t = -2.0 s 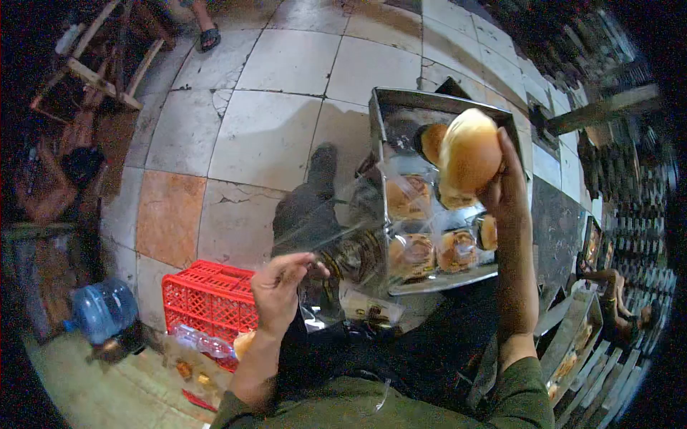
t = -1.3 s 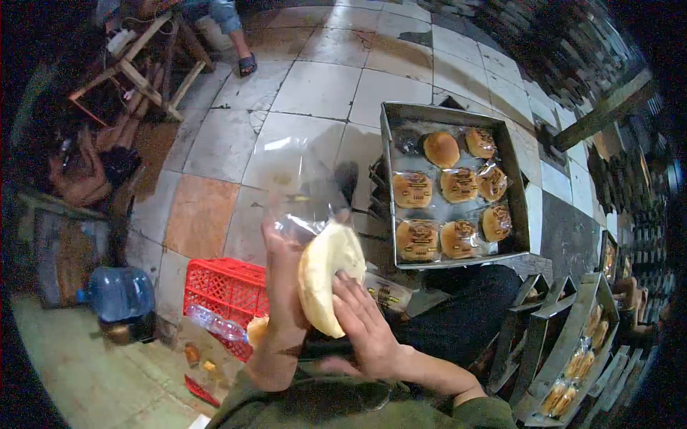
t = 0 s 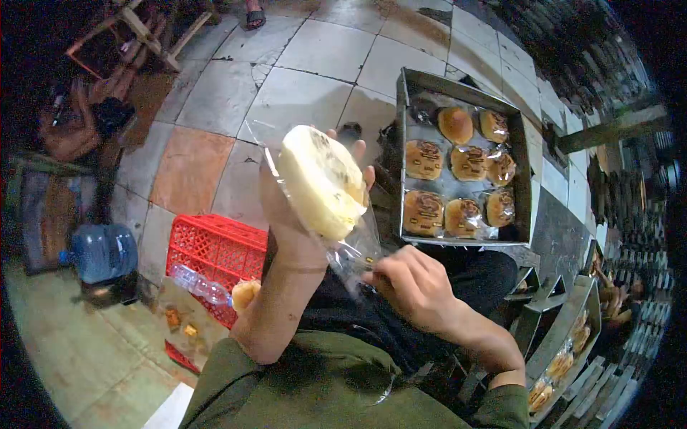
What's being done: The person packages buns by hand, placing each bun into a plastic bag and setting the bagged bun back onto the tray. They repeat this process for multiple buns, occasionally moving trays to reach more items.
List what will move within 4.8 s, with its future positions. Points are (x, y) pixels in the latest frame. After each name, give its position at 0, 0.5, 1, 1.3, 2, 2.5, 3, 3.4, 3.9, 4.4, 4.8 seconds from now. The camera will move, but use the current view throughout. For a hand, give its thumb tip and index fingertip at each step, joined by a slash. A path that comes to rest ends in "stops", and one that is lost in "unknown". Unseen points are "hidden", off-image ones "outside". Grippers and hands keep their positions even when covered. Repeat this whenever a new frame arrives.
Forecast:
golden bun: (322, 182) (386, 234) (332, 289) (341, 295) (327, 179) (334, 248) (424, 103) stops
clear printed plastic bag: (327, 204) (384, 242) (334, 284) (343, 293) (322, 179) (332, 245) (424, 103) stops
clear printed plastic bag: hidden hidden hidden hidden hidden hidden hidden hidden (371, 259) (372, 280) (367, 249)
left hand: (266, 152)/(314, 127) (302, 212)/(312, 188) (294, 245)/(289, 243) (302, 254)/(294, 250) (268, 147)/(267, 157) (266, 238)/(290, 247) (246, 219)/(256, 207) (303, 230)/(314, 225) (324, 248)/(334, 248) (357, 275)/(364, 270) (334, 258)/(346, 253)
right hand: (372, 277)/(379, 263) (399, 236)/(416, 197) (360, 245)/(354, 248) (380, 257)/(371, 261) (354, 154)/(359, 164) (328, 263)/(344, 217) (514, 98)/(513, 101) (385, 258)/(398, 250) (398, 266)/(395, 250) (357, 325)/(356, 321) (426, 232)/(414, 238)

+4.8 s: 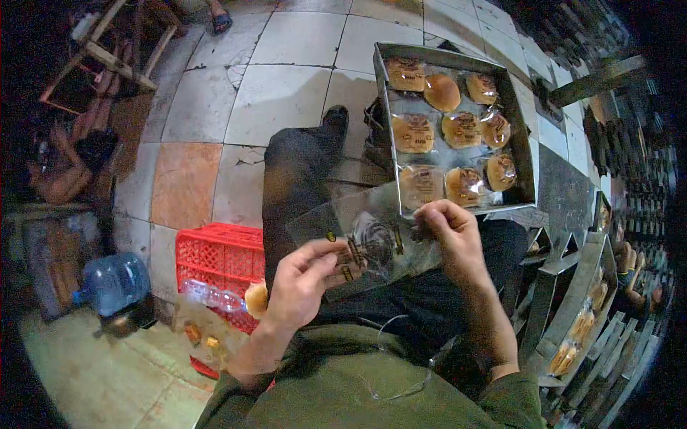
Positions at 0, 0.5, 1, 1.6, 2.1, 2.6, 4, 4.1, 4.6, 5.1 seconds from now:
golden bun: (441, 92) (441, 92) (449, 90) (379, 189) (349, 185) (319, 162) (328, 258) (338, 279) (324, 219) (449, 54)
clear printed plastic bag: (365, 238) (348, 175) (349, 157) (352, 150) (341, 176) (321, 190) (324, 255) (328, 277) (321, 219) (449, 50)
left hand: (331, 253)/(344, 246) (319, 196)/(324, 200) (302, 181)/(314, 184) (285, 171)/(306, 152) (298, 159)/(351, 141) (251, 145)/(298, 110) (301, 243)/(296, 244) (311, 263)/(304, 260) (274, 232)/(271, 238) (335, 202)/(322, 179)
right hand: (423, 211)/(413, 218) (470, 77)/(470, 82) (450, 79)/(451, 79) (376, 239)/(400, 176) (340, 293)/(351, 190) (389, 242)/(395, 217) (346, 252)/(349, 248) (349, 273)/(351, 267) (359, 223)/(362, 235) (466, 72)/(468, 23)

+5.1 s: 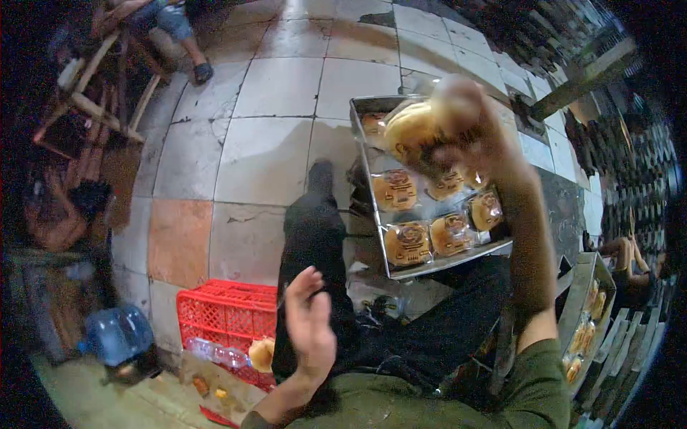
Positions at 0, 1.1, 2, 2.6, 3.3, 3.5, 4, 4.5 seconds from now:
golden bun: (374, 125) (624, 135) (622, 325) hidden hidden hidden hidden hidden
clear printed plastic bag: (374, 125) (624, 135) (622, 325) hidden hidden hidden hidden hidden
golden bun: (421, 131) (665, 250) (614, 350) hidden hidden hidden hidden hidden
clear printed plastic bag: (421, 131) (665, 250) (614, 350) hidden hidden hidden hidden hidden
metal baking tray: (432, 188) (602, 263) (588, 354) (593, 338) stops
clear printed plastic bag: hidden hidden hidden (378, 310) (362, 312) (378, 308) (374, 308) (367, 244)
left hand: (321, 293)/(308, 269) (568, 318)/(562, 319) (594, 314)/(591, 309) (361, 287)/(358, 276) (347, 283)/(349, 284) (360, 302)/(362, 308) (338, 294)/(345, 279) (327, 262)/(327, 260)

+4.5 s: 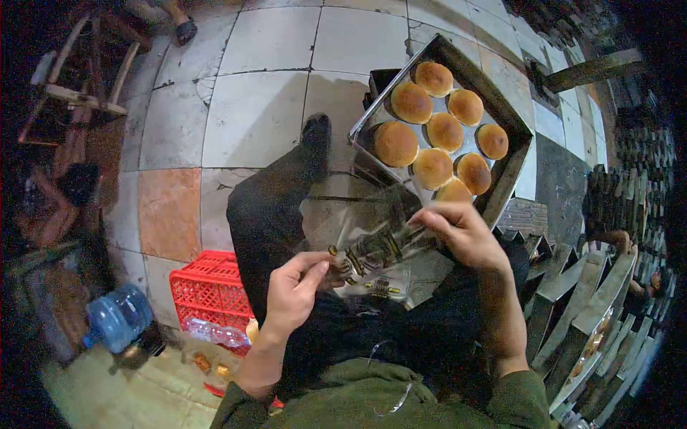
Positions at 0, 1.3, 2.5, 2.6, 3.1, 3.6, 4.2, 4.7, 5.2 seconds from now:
golden bun: (395, 143) (429, 220) (314, 227) (322, 231) (471, 275) (321, 366) (309, 242) (441, 153) (381, 145)
clear printed plastic bag: (376, 241) (378, 219) (322, 251) (335, 252) (471, 274) (325, 366) (309, 241) (442, 153) (381, 145)
left hand: (326, 261)/(327, 257) (290, 223)/(269, 197) (226, 220)/(276, 182) (235, 225)/(290, 189) (367, 296)/(421, 277) (285, 384)/(271, 378) (254, 274)/(257, 279) (232, 350)/(247, 336) (317, 309)/(321, 300)
right hand: (423, 204)/(420, 211) (449, 225)/(451, 196) (366, 324)/(365, 307) (387, 324)/(381, 314) (474, 342)/(514, 248) (347, 375)/(349, 379) (359, 241)/(365, 261) (439, 170)/(478, 143) (384, 290)/(383, 281)

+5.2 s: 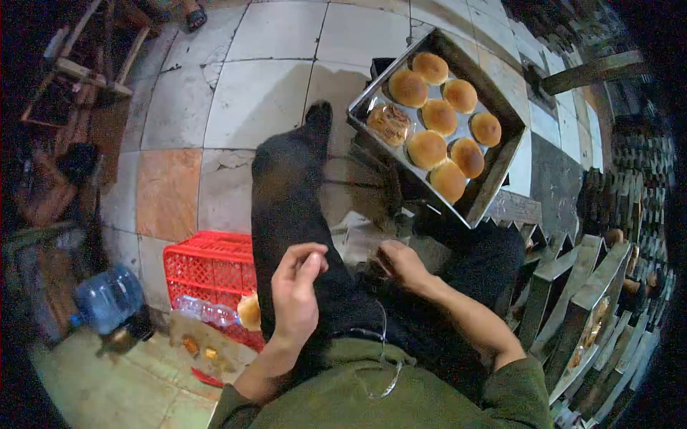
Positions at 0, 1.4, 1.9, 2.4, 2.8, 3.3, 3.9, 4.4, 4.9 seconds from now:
golden bun: (426, 149) (426, 149) (408, 155) (420, 208) (369, 240) (342, 170) (346, 167) (349, 173) (377, 234)
clear printed plastic bag: (365, 249) (357, 215) (375, 205) (372, 233) (352, 192) (349, 193) (356, 190) (350, 185) (376, 229)
left hand: (314, 256)/(319, 248) (327, 175)/(323, 178) (327, 157)/(332, 156) (360, 196)/(368, 178) (363, 191)/(331, 133) (298, 132)/(340, 141) (285, 127)/(336, 119) (304, 147)/(352, 135) (344, 245)/(329, 210)
right hand: (380, 260)/(379, 251) (412, 177)/(412, 177) (406, 139)/(424, 129) (423, 218)/(430, 176) (344, 345)/(378, 253) (344, 251)/(340, 238) (416, 248)/(420, 219) (421, 262)/(422, 256) (412, 224)/(416, 198)

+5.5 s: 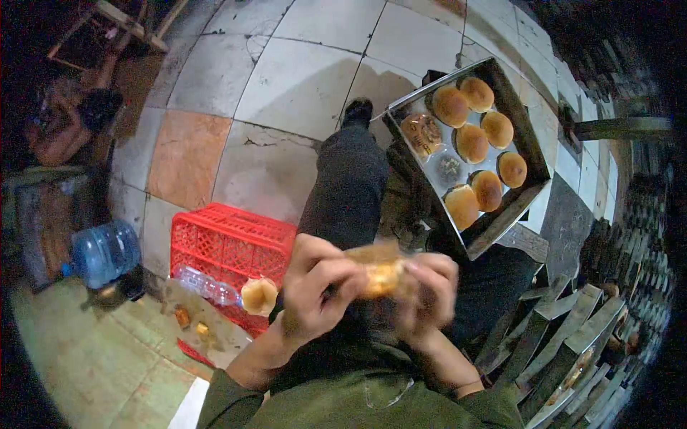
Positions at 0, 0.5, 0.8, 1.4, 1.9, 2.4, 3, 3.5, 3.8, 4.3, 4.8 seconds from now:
golden bun: (374, 273) (347, 187) (348, 271) (447, 165) stops
clear printed plastic bag: (376, 273) (347, 187) (351, 272) (447, 165) stops
golden bun: (462, 207) (462, 207) (462, 207) (462, 207) (462, 207) (462, 207) (462, 207) (448, 191) (499, 201) (477, 274) (410, 280)
clear printed plastic bag: hidden hidden hidden hidden (409, 251) (431, 283) (409, 212) (408, 198) (410, 226) (454, 264) (407, 236)
left hand: (363, 272)/(354, 268) (303, 183)/(302, 197) (317, 276)/(320, 298) (340, 267)/(344, 256) (386, 266)/(386, 261) (395, 266)/(409, 260) (387, 234)/(375, 244) (369, 208)/(377, 232) (374, 235)/(385, 244) (383, 265)/(359, 216) (366, 264)/(451, 194)
right hand: (406, 272)/(407, 265) (429, 184)/(414, 198) (388, 311)/(406, 301) (405, 246)/(412, 234) (441, 236)/(442, 224) (462, 275)/(484, 246) (489, 195)/(482, 200) (456, 179)/(463, 185) (524, 207)/(512, 186) (474, 310)/(488, 288) (399, 362)/(408, 321)

